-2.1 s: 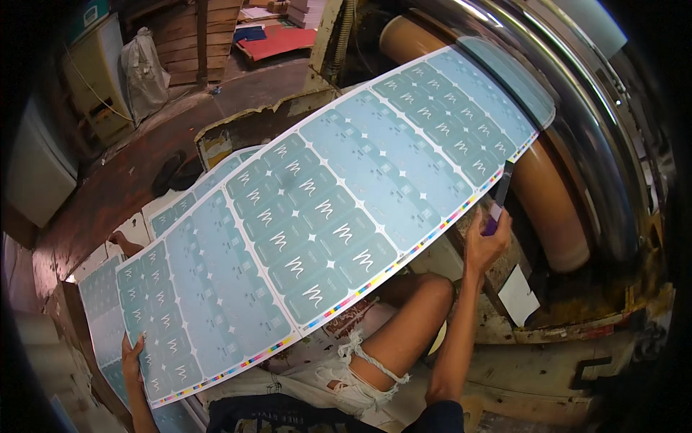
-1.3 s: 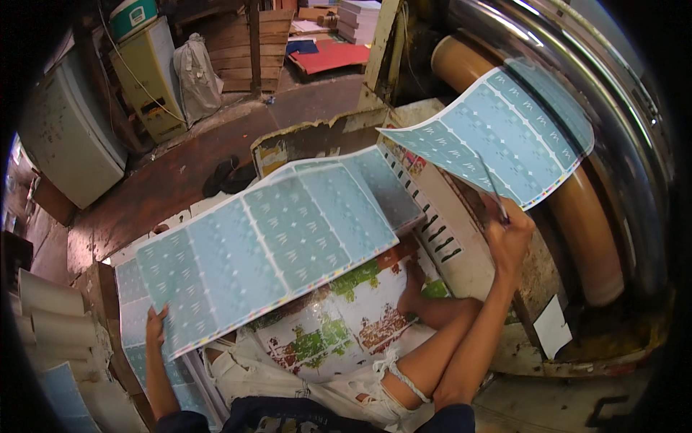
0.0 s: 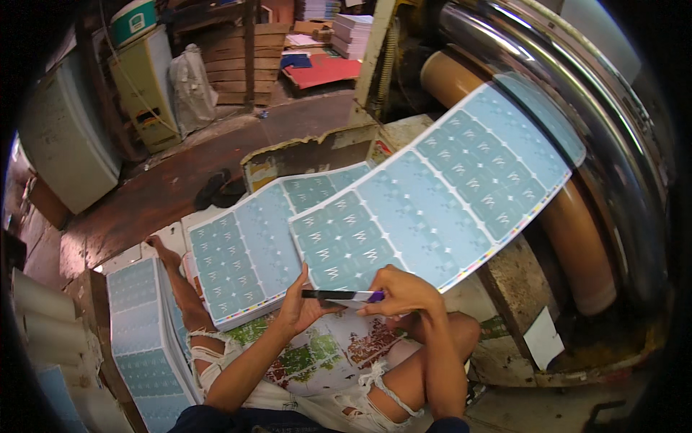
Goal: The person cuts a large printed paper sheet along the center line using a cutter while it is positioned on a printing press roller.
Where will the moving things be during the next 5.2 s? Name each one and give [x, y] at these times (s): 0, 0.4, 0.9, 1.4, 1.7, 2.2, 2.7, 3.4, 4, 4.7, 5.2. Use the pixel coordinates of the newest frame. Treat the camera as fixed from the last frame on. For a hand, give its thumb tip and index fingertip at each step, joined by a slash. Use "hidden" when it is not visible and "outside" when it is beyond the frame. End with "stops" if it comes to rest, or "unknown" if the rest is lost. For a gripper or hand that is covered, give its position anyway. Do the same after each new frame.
purple-handled cutter knife: [351, 296] [362, 273] [535, 230] [520, 228] [526, 205] [529, 187] [478, 216] [428, 266] [528, 318] [535, 309] [566, 210]
teal and blue printed sheet: [449, 189] [424, 195] [403, 213] [384, 234] [371, 237] [299, 258] [311, 230] [361, 204] [361, 204] hidden hidden
teal and blue printed sheet: hidden hidden hidden [514, 125] [522, 135] [510, 130] [488, 148] [469, 165] [462, 179] [434, 183] [413, 181]
left hand: [319, 270]/[332, 272] [304, 289]/[302, 281] [264, 308]/[258, 297] [243, 333]/[235, 322] [234, 339]/[227, 328] [190, 321]/[184, 315] [214, 271]/[204, 261] [324, 266]/[310, 243] [375, 220]/[355, 209] [321, 252]/[308, 243] [291, 259]/[277, 253]
right hand: [365, 313]/[382, 305] [370, 286]/[361, 274] [541, 221]/[537, 219] [524, 209]/[521, 208] [535, 206]/[538, 186] [516, 191]/[518, 182] [484, 236]/[479, 215] [448, 281]/[444, 245] [514, 312]/[515, 317] [525, 298]/[522, 305] [569, 202]/[566, 200]

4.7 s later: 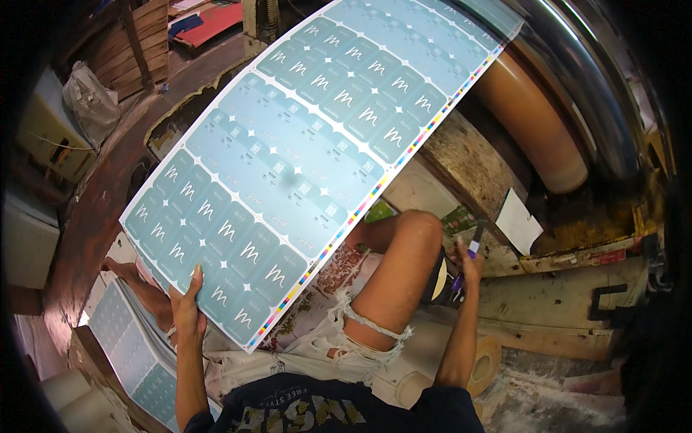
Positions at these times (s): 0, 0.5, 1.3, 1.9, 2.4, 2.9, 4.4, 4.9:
purple-handled cutter knife: [472, 251] [499, 142] [461, 111] [453, 94] [353, 156] [332, 167] [486, 126] [491, 137]
teal and blue printed sheet: [314, 135] [297, 135] [263, 171] [248, 204] [170, 262] [186, 230] [104, 212] [104, 212]
teal and blue printed sheet: hidden [464, 11] [464, 11] [464, 11] [335, 93] [303, 115] [275, 168] [264, 214]
left hand: [196, 271]/[189, 259] [178, 284]/[170, 276] [164, 324]/[153, 314] [160, 343]/[151, 336] [123, 345]/[117, 339] [143, 289]/[121, 283] [166, 311]/[157, 296] [170, 341]/[163, 326]
right hand: [459, 241]/[457, 246] [503, 133]/[498, 129] [461, 101]/[453, 102] [463, 102]/[455, 81] [352, 164]/[346, 146] [319, 182]/[321, 172] [494, 109]/[485, 109] [475, 136]/[488, 127]

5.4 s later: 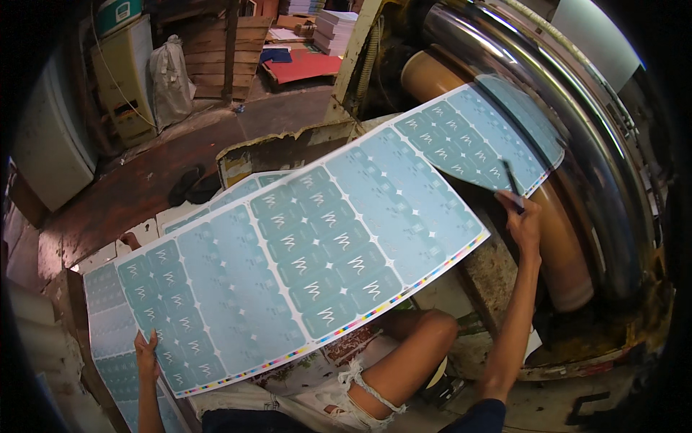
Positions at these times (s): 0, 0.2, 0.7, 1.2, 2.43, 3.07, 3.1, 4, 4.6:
purple-handled cutter knife: [514, 189] [529, 202] [453, 214] [437, 211] [267, 324] [524, 217] [520, 220] [535, 180] [452, 222]
teal and blue printed sheet: [281, 265] [258, 259] [245, 251] [244, 246] [256, 198] [256, 198] [256, 198] hidden hidden
teal and blue printed sheet: [487, 135] [498, 140] [456, 173] [437, 180] [395, 209] [366, 224] [363, 226] [295, 251] [256, 246]
teal and blue printed sheet: hidden hidden hidden hidden hidden [501, 128] [501, 128] [494, 134] [461, 162]
left hand: [154, 333]/[151, 321] [138, 321]/[137, 311] [151, 298]/[150, 291] [149, 292]/[146, 286] [248, 277]/[265, 273] [227, 306]/[226, 293] [224, 308]/[223, 294] [162, 328]/[161, 316] [163, 285]/[164, 280]
right hand: [505, 202]/[503, 192] [505, 201]/[505, 195] [448, 228]/[448, 217] [425, 229]/[426, 235] [290, 330]/[299, 317] [530, 204]/[524, 203] [526, 205]/[521, 204] [523, 191]/[520, 179] [449, 241]/[445, 222]

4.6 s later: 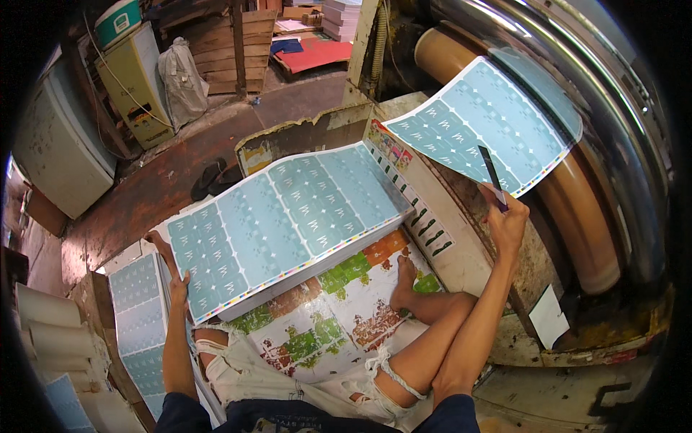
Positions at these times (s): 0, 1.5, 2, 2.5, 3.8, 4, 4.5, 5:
purple-handled cutter knife: [494, 182] [397, 235] [523, 217] [536, 177] [531, 178] [476, 198] [441, 213] [390, 233]
teal and blue printed sheet: [287, 222] [245, 213] [245, 213] [245, 213] hidden hidden hidden hidden
teal and blue printed sheet: [497, 124] [430, 166] [399, 184] [361, 190] [277, 247] [257, 237] [274, 228] [283, 227]
teal and blue printed sheet: hidden hidden hidden [508, 82] [513, 114] [477, 134] [458, 151] [459, 179]
left hand: [188, 271]/[188, 266] [326, 261]/[321, 248] [289, 285]/[286, 274] [235, 300]/[230, 282] [162, 336]/[159, 325] [162, 308]/[159, 299] [190, 280]/[171, 270] [224, 311]/[199, 270]
right hand: [493, 200]/[487, 182] [401, 264]/[400, 259] [532, 203]/[526, 200] [540, 164]/[536, 163] [531, 196]/[525, 180] [480, 222]/[475, 202] [436, 225]/[437, 221] [392, 246]/[398, 253]

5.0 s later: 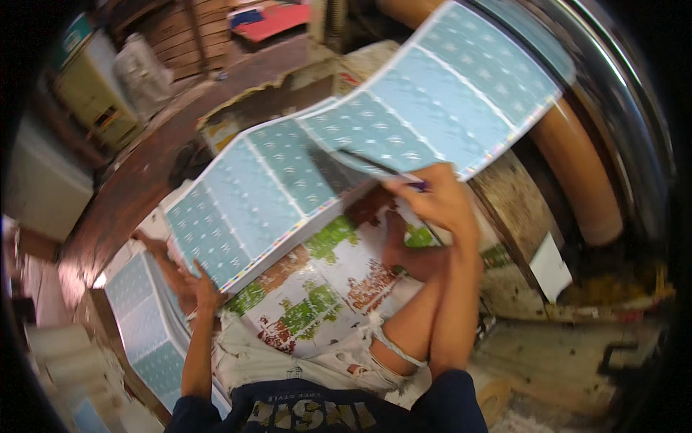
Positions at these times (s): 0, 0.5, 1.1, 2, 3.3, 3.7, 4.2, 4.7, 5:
purple-handled cutter knife: [389, 172] [390, 245] [443, 127] [531, 142] [472, 124] [441, 144] [406, 196] [427, 157] [500, 123]
teal and blue printed sheet: [270, 195] [223, 197] [223, 197] [223, 197] hidden hidden hidden hidden hidden
teal and blue printed sheet: [454, 108] [421, 119] [387, 125] [346, 174] [265, 194] [271, 187] [251, 177] stops
teal and blue printed sheet: hidden hidden hidden [493, 50] [463, 72] [446, 86] [439, 86] [447, 90] [439, 93]
left hand: [225, 295]/[192, 259] [270, 203]/[297, 199] [266, 250]/[257, 234] [224, 303]/[218, 286] [181, 263]/[180, 258] [237, 292]/[197, 256] [303, 246]/[290, 230] [350, 203]/[342, 193] [336, 215]/[325, 204]
right hand: [394, 186]/[401, 194] [316, 264]/[315, 261] [453, 141]/[443, 136] [520, 134]/[528, 127] [469, 135]/[466, 127] [438, 159]/[442, 164] [419, 214]/[422, 205] [439, 179]/[444, 186] [492, 116]/[487, 123]

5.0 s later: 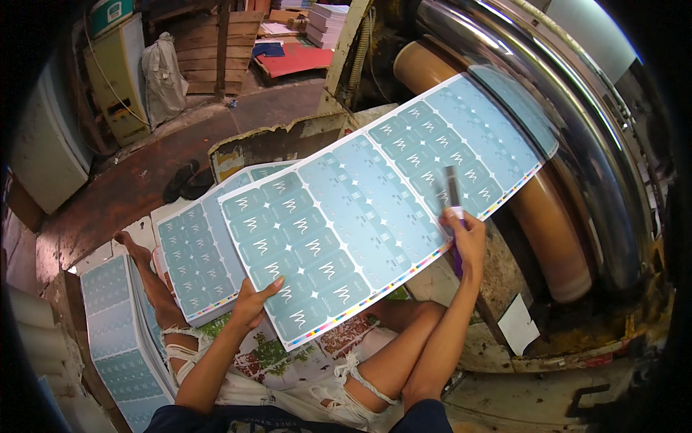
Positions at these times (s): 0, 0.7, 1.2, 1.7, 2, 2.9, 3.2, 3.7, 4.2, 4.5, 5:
purple-handled cutter knife: [456, 216] [504, 225] [468, 241] [464, 220] [480, 210] [386, 245] [376, 265] [320, 305] [360, 249] [523, 217] [514, 212]
teal and blue printed sheet: [389, 189] [325, 232] [294, 253] [274, 265] [232, 267] [220, 247] stops
teal and blue printed sheet: hidden [458, 144] [458, 144] [457, 156] [435, 157] [338, 223] [305, 243] [336, 230] [379, 202] [379, 211] [366, 221]
left hand: [282, 282]/[278, 268] [215, 318]/[210, 300] [191, 334]/[187, 318] [162, 342]/[160, 333] [135, 339]/[134, 332] [198, 280]/[176, 261] [270, 266]/[263, 239] [257, 262]/[296, 274] [271, 291]/[271, 283] [260, 298]/[257, 287] [245, 313]/[244, 302]
right hand: [449, 210]/[445, 215] [511, 210]/[506, 209] [471, 231]/[469, 230] [477, 234]/[470, 215] [480, 225]/[478, 206] [370, 254]/[374, 258] [361, 282]/[370, 287] [331, 318]/[340, 315] [367, 260]/[363, 254] [530, 208]/[527, 205] [515, 207]/[513, 205]

